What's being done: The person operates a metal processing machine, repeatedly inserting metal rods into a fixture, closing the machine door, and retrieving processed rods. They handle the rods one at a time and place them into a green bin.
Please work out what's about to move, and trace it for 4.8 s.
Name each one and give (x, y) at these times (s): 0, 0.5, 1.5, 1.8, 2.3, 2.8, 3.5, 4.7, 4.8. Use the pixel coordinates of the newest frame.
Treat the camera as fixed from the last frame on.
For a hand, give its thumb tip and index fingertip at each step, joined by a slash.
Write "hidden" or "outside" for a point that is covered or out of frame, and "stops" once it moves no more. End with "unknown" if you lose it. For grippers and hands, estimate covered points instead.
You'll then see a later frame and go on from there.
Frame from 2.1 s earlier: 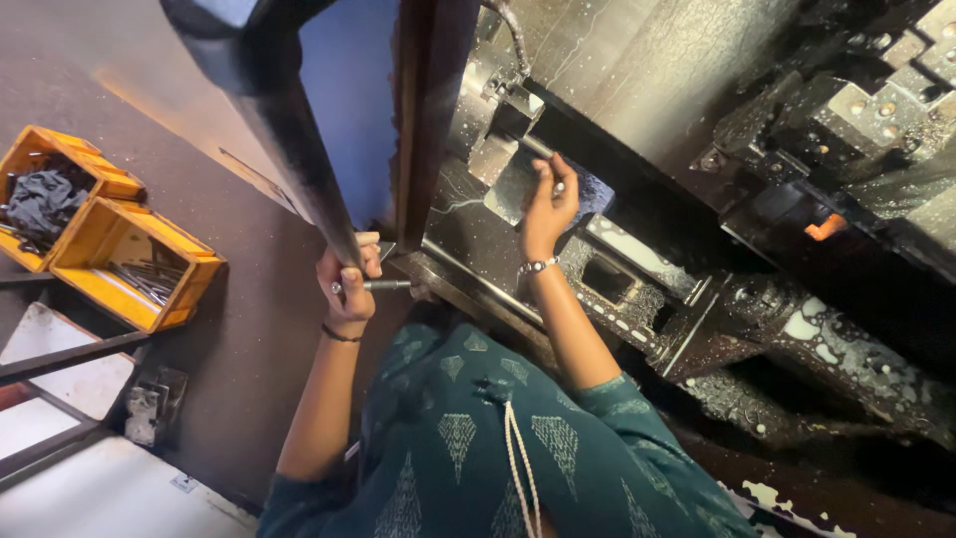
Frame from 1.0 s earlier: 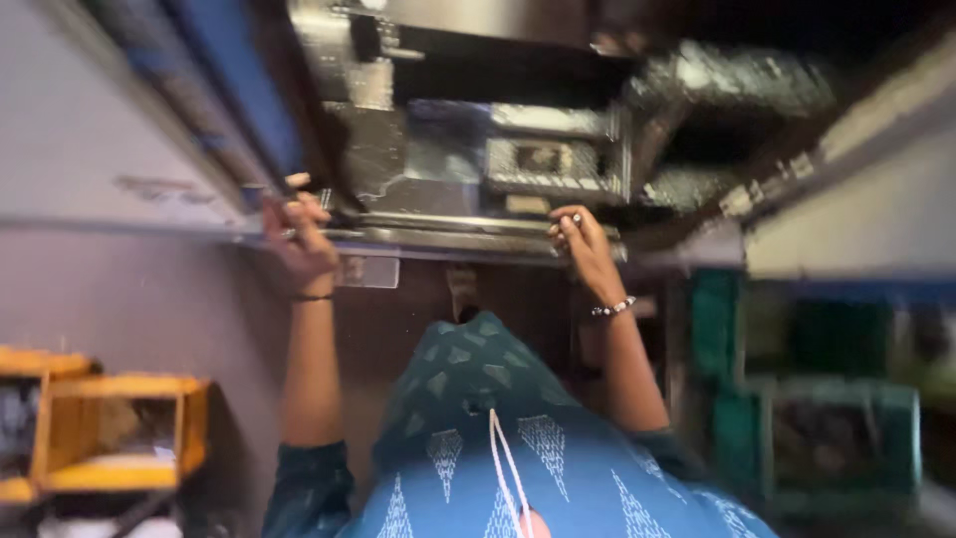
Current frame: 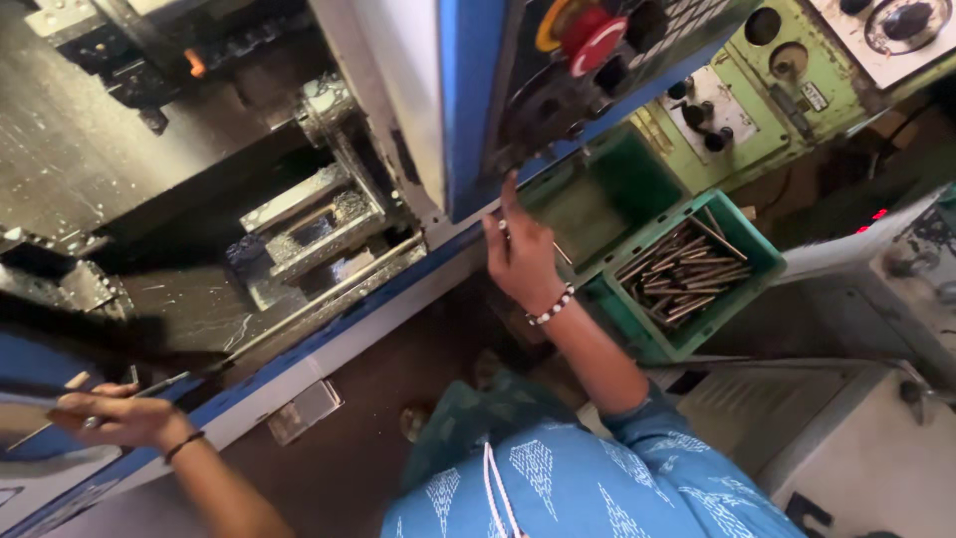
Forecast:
machined steel rod: (157, 389) (304, 398) (572, 414) (739, 489) hidden hidden (757, 480) outside outside
steel rod: (503, 229) (545, 245) outside outside outside outside outside outside outside
blue sliding machine door with windows: (37, 396) (177, 295) (401, 270) stops
dark U-slotted gauge plate: (802, 518) (802, 518) (802, 518) (802, 518) (768, 488) (807, 490) (777, 488) stops
square silver keyhole gauge plate: hidden hidden outside outside outside outside (770, 501) outside outside
left hand: (63, 403)/(85, 386) (279, 272)/(257, 266) (585, 412)/(602, 388) (753, 510)/(778, 454) (767, 484)/(778, 419) (813, 509)/(860, 472) (764, 494)/(808, 452) outside outside
right hand: (487, 220)/(509, 172) (529, 237)/(527, 215) outside outside outside outside outside outside outside

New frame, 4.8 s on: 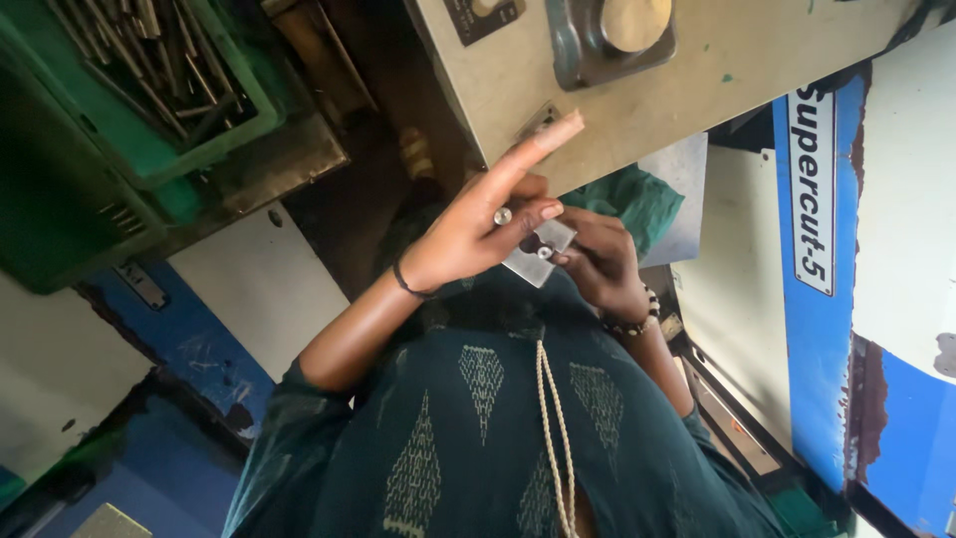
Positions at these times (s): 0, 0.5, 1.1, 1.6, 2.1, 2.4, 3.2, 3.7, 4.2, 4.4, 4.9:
machined steel rod: (502, 217) (479, 195) (477, 182) (383, 149) (440, 192) (455, 188) (442, 64) (437, 92) (599, 385) (643, 491) (665, 531)
steel rod: (545, 253) (533, 235) (518, 234) (617, 180) (539, 113) (545, 92) (527, 134) (573, 198) (617, 414) (629, 501) outside
square silver keyhole gauge plate: (538, 251) (516, 230) (511, 226) (434, 175) (488, 194) (504, 167) (518, 147) (539, 141) (539, 141) hidden hidden
small notched steel gauge plate: (547, 121) (547, 121) (547, 121) (547, 121) (522, 100) (492, 74) (496, 96) (496, 96) (496, 96) hidden hidden
left hand: (554, 214)/(561, 123) (525, 197)/(496, 101) (532, 194)/(528, 121) (431, 133)/(376, 60) (470, 180)/(434, 112) (485, 183)/(451, 109) (479, 91)/outside (484, 105)/(470, 8) (629, 396)/(654, 350) (660, 501)/(702, 464) outside/(712, 517)
right hand: (553, 255)/(550, 241) (515, 248)/(524, 248) (514, 252)/(517, 244) (586, 187)/(596, 191) (516, 115)/(547, 88) (519, 90)/(541, 69) (512, 160)/(537, 105) (560, 212)/(573, 185) (615, 421)/(607, 400) (629, 508)/(618, 486) outside

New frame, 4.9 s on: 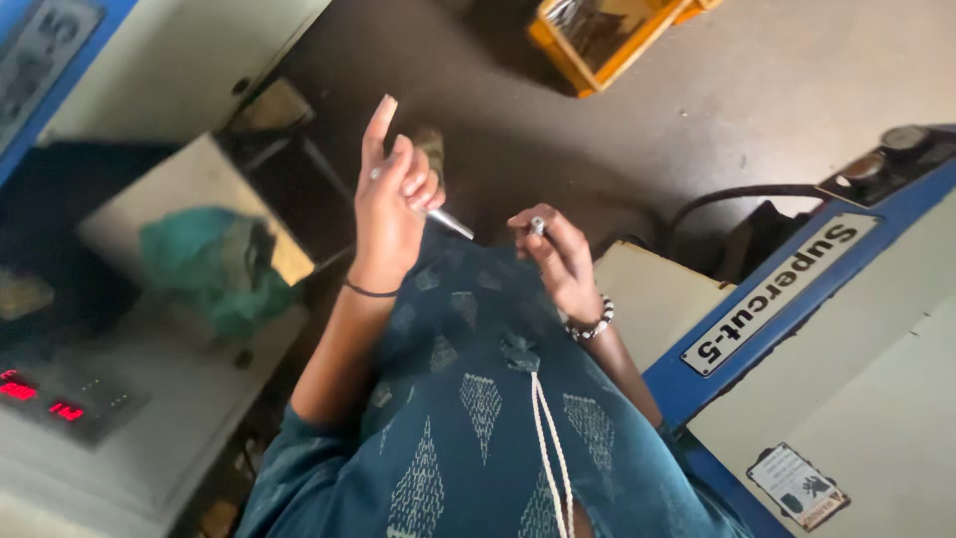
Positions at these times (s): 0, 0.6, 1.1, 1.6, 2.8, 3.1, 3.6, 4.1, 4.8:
machined steel rod: (429, 209) outside outside outside hidden hidden hidden hidden hidden
steel rod: (538, 229) outside outside outside outside outside outside outside outside
left hand: (409, 152)/(393, 107) outside outside outside outside outside outside outside outside
right hand: (531, 234)/(514, 225) outside outside outside outside outside outside outside outside

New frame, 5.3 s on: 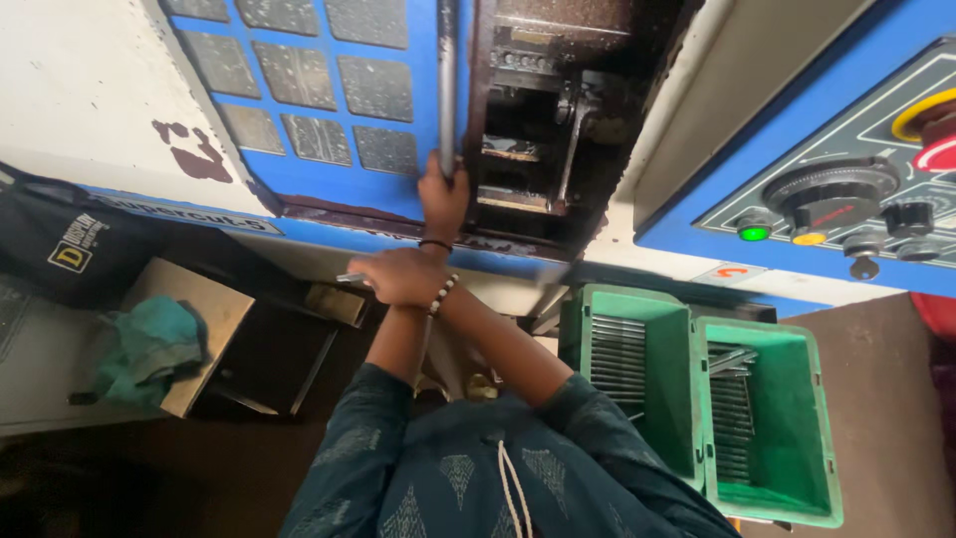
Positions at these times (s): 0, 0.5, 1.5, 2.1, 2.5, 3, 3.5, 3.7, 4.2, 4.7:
steel rod: (356, 279) (425, 271) (470, 214) (458, 238) (462, 231) (461, 231) (462, 223) (462, 234) (460, 248) (455, 259)
blue sliding machine door with window grid: (321, 82) (389, 90) (409, 129) (402, 124) (401, 117) stops
left hand: (460, 162)/(452, 154) (547, 179)/(536, 171) (579, 185)/(560, 169) stops
right hand: (372, 283)/(354, 272) (437, 277)/(433, 270) (457, 223)/(464, 217) (450, 246)/(452, 243) (449, 241)/(458, 229) (450, 235)/(464, 236) (453, 232)/(467, 229) (463, 243)/(468, 234) (461, 258)/(446, 248) (464, 266)/(459, 253)

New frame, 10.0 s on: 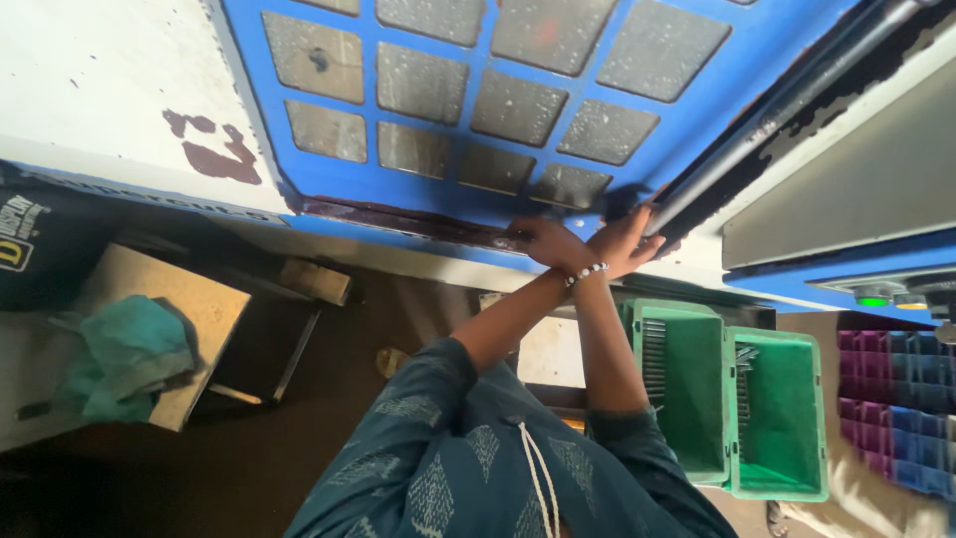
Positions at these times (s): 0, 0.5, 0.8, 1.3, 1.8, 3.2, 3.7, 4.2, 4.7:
steel rod: (517, 235) (496, 231) (459, 228) (367, 237) (351, 200) (440, 67) (478, 80) (458, 75) (446, 80)
machined steel rod: hidden hidden hidden hidden hidden (433, 100) (465, 90) (453, 111) (430, 117)
blue sliding machine door with window grid: (478, 90) (457, 83) (439, 76) (394, 62) (354, 45) (310, 31) (307, 28) (315, 35) (314, 49)
left hand: (660, 241)/(653, 205) (633, 240)/(630, 209) (593, 230)/(585, 200) (512, 207)/(502, 179) (487, 200)/(470, 181) (383, 147)/(370, 141) (383, 148)/(372, 143) (381, 150)/(371, 144) (377, 159)/(371, 160)
right hand: (511, 244)/(509, 230) (491, 236)/(487, 227) (453, 234)/(449, 221) (370, 247)/(357, 232) (355, 222)/(342, 216) (453, 57)/(434, 57) (520, 75)/(489, 66) (479, 57)/(461, 73) (445, 59)/(443, 77)

